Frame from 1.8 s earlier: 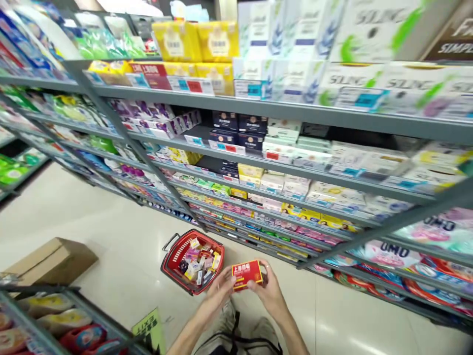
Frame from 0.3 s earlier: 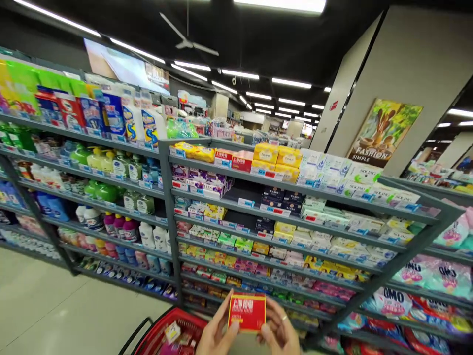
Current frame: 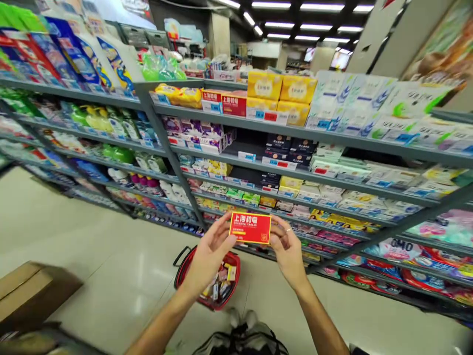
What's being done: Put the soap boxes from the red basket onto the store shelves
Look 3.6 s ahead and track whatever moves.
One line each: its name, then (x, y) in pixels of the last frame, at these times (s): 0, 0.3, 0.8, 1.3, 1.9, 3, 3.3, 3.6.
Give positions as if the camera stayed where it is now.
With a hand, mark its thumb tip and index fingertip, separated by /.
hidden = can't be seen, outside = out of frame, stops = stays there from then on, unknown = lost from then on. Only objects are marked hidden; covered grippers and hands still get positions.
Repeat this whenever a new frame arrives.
red Shanghai soap box: (251, 228) (239, 220) (147, 133) (169, 108) (205, 83) (207, 95) (211, 94) (212, 94)
left hand: (237, 234)/(232, 212) (224, 224)/(221, 209) (126, 131)/(137, 113) (157, 106)/(157, 93) (194, 80)/(197, 68) (197, 94)/(202, 95) (200, 100)/(203, 102) (202, 100)/(204, 100)
right hand: (272, 235)/(270, 216) (258, 226)/(258, 207) (158, 137)/(178, 122) (173, 105)/(186, 96) (212, 85)/(214, 74) (218, 94)/(220, 93) (223, 104)/(224, 104) (222, 102)/(224, 105)

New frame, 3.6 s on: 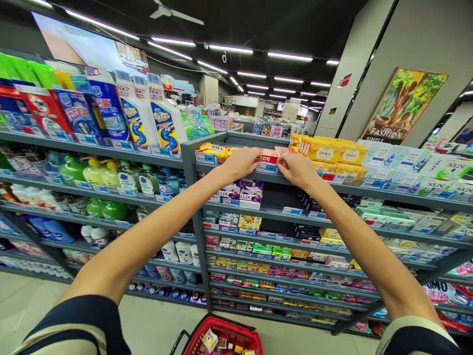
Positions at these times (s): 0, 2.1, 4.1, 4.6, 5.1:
white and yellow Soling soap box: (210, 340) (210, 340) (210, 340) (210, 340) (201, 329)
left hand: (258, 163)/(258, 162) (268, 156)/(265, 158) outside outside outside
right hand: (280, 165)/(279, 167) (273, 157)/(269, 151) outside (209, 342)/(212, 345) (204, 320)/(205, 324)

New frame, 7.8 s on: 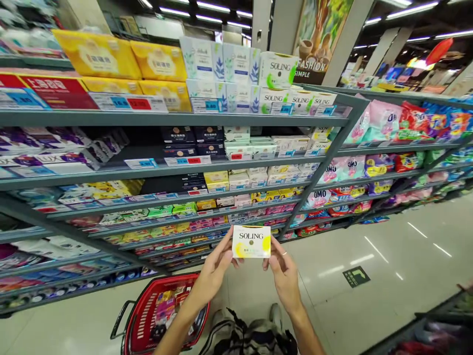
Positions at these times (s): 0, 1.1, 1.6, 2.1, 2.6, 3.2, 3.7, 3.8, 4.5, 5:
white and yellow Soling soap box: (251, 242) (289, 236) (308, 207) (332, 165) (329, 139) (326, 132) (316, 132) (315, 132) (313, 147) (313, 155)
left hand: (232, 247)/(233, 225) (282, 242)/(273, 229) (309, 209)/(293, 200) (342, 168)/(326, 155) (329, 145)/(322, 135) (324, 138)/(321, 127) (317, 137)/(312, 126) (315, 138)/(310, 126) (309, 150)/(308, 141) (304, 159)/(316, 151)
right hand: (269, 252)/(268, 234) (316, 241)/(305, 231) (333, 207)/(322, 198) (354, 168)/(346, 158) (345, 142)/(341, 134) (343, 136)/(340, 126) (335, 134)/(329, 126) (335, 134)/(327, 127) (331, 148)/(329, 135) (331, 157)/(336, 149)

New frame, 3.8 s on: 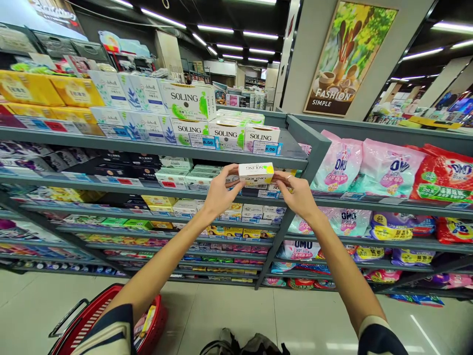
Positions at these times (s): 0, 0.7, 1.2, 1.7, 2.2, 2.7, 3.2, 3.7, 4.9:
white and yellow Soling soap box: (256, 174) (254, 192) (248, 202) (251, 212) (257, 212) (256, 217) (252, 224) (232, 247) (199, 241)
left hand: (245, 182)/(242, 167) (239, 197)/(239, 184) (230, 206)/(234, 201) (232, 217)/(237, 211) (244, 211)/(244, 203) (242, 214)/(244, 203) (248, 229)/(258, 232) (231, 230)/(240, 227) (199, 254)/(195, 236)
right hand: (277, 182)/(269, 171) (270, 199)/(267, 182) (268, 212)/(262, 204) (272, 221)/(266, 213) (272, 208)/(271, 198) (271, 215)/(268, 205) (252, 239)/(260, 203) (246, 248)/(252, 220) (220, 258)/(221, 242)

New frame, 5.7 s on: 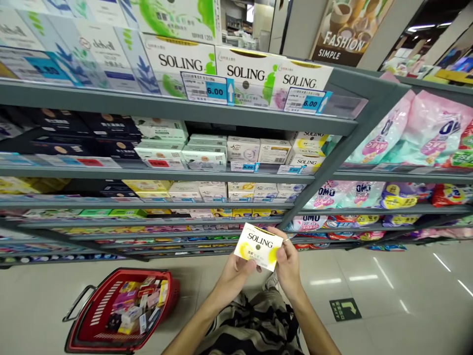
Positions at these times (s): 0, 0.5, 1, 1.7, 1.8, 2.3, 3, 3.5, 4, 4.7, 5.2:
white and yellow Soling soap box: (259, 247) (268, 237) (306, 161) (322, 148) (322, 148) (327, 146) (322, 146) stops
left hand: (256, 258)/(261, 254) (252, 236)/(252, 222) (293, 168)/(280, 153) (307, 155)/(299, 139) (308, 153)/(299, 138) (310, 148)/(300, 137) (311, 147)/(305, 138) (309, 146)/(307, 139) (306, 147)/(304, 139) (281, 164)/(283, 166) (292, 162)/(288, 147)
right hand: (278, 246)/(268, 229) (284, 229)/(277, 217) (323, 165)/(325, 151) (329, 166)/(341, 143) (329, 167)/(342, 142) (324, 178)/(340, 151) (312, 177)/(323, 155) (311, 177)/(322, 156) (310, 178)/(318, 157) (306, 167)/(302, 166) (313, 169)/(308, 165)

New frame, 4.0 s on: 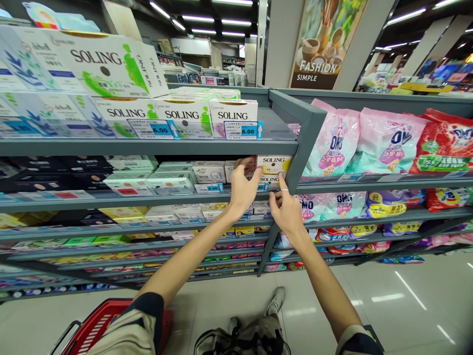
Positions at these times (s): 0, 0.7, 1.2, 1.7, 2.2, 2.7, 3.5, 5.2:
left hand: (260, 166)/(259, 159) (242, 184)/(247, 185) (250, 181)/(248, 167) (261, 176)/(256, 176) stops
right hand: (272, 194)/(278, 174) (268, 185)/(266, 183) (270, 186)/(269, 183) (296, 180)/(298, 178) (296, 179)/(299, 169) (291, 173)/(291, 163) (299, 179)/(295, 173) (196, 281)/(201, 283)

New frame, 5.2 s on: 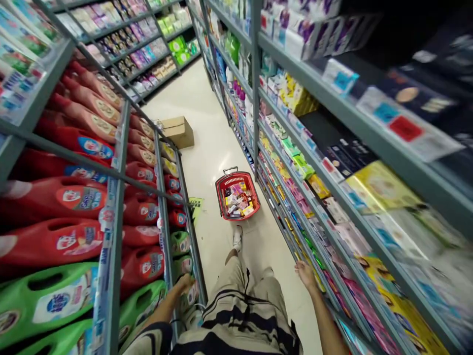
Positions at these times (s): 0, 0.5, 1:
white and lilac soap box: (231, 200) (229, 190) (228, 183)

